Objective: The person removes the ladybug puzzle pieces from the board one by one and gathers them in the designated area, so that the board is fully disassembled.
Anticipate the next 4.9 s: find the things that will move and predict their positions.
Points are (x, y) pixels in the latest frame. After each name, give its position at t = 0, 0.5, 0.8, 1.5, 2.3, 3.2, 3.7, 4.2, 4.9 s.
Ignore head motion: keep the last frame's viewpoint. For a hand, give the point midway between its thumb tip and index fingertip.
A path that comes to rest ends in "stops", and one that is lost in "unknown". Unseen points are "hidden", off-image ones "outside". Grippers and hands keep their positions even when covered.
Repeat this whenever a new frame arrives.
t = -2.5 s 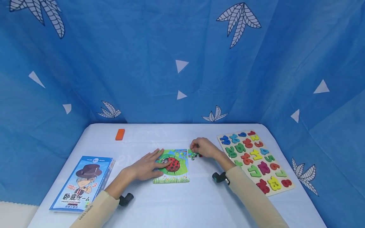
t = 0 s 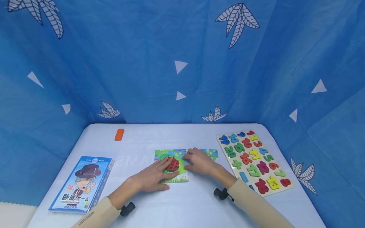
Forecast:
red and green edge puzzle piece: (181, 165) (181, 165) (181, 165) (181, 164) (180, 164) (186, 161) (197, 159) (209, 161) (214, 164)
right hand: (183, 165) (182, 166) (182, 166) (182, 165) (181, 167) (188, 161) (200, 158) (210, 158) (215, 161)

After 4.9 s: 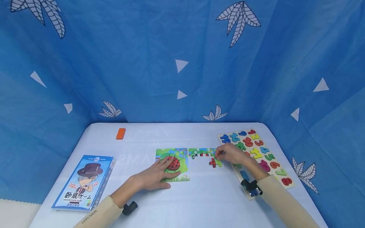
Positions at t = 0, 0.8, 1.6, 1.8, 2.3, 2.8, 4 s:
right hand: (216, 160) (217, 161) (218, 161) (218, 161) (204, 160) (178, 164) (170, 162)

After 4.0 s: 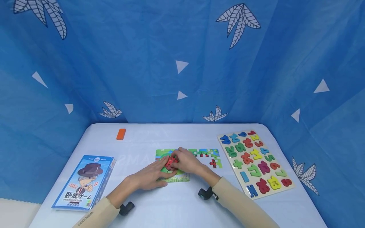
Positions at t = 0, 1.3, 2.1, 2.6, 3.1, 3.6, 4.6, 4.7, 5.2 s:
red spotted center puzzle piece: (171, 164) (173, 163) (199, 159) (205, 163) stops
right hand: (170, 162) (175, 158) (199, 153) (205, 158) stops

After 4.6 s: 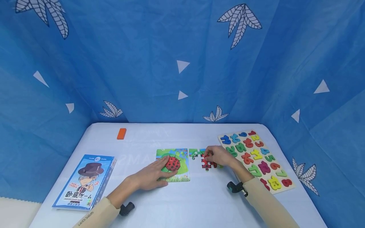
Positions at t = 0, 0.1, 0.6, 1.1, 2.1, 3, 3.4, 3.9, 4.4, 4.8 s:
right hand: (205, 160) (205, 160) (204, 158) (184, 161) (166, 166) stops

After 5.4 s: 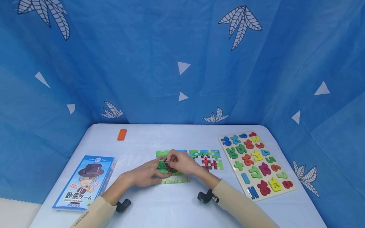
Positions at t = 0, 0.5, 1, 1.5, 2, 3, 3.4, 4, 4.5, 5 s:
green puzzle piece with ladybug face: (164, 165) (173, 161) (191, 162) (197, 162) (195, 164) (194, 163) (194, 164) hidden hidden hidden
right hand: (168, 164) (178, 161) (194, 160) (200, 162) (196, 164) (196, 164) (196, 164) (189, 169) (183, 173) (183, 175)

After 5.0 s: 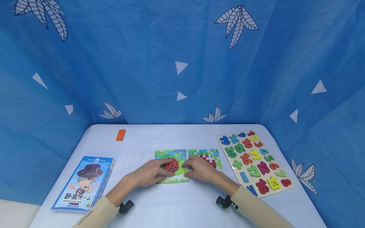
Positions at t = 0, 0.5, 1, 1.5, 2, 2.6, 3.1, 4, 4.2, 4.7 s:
grass-patterned corner puzzle piece: (182, 177) (182, 178) (182, 177) (182, 177) (182, 176) (185, 174) (204, 170) (219, 174) stops
right hand: (182, 174) (181, 173) (180, 174) (180, 174) (180, 171) (186, 170) (205, 167) (218, 170) stops

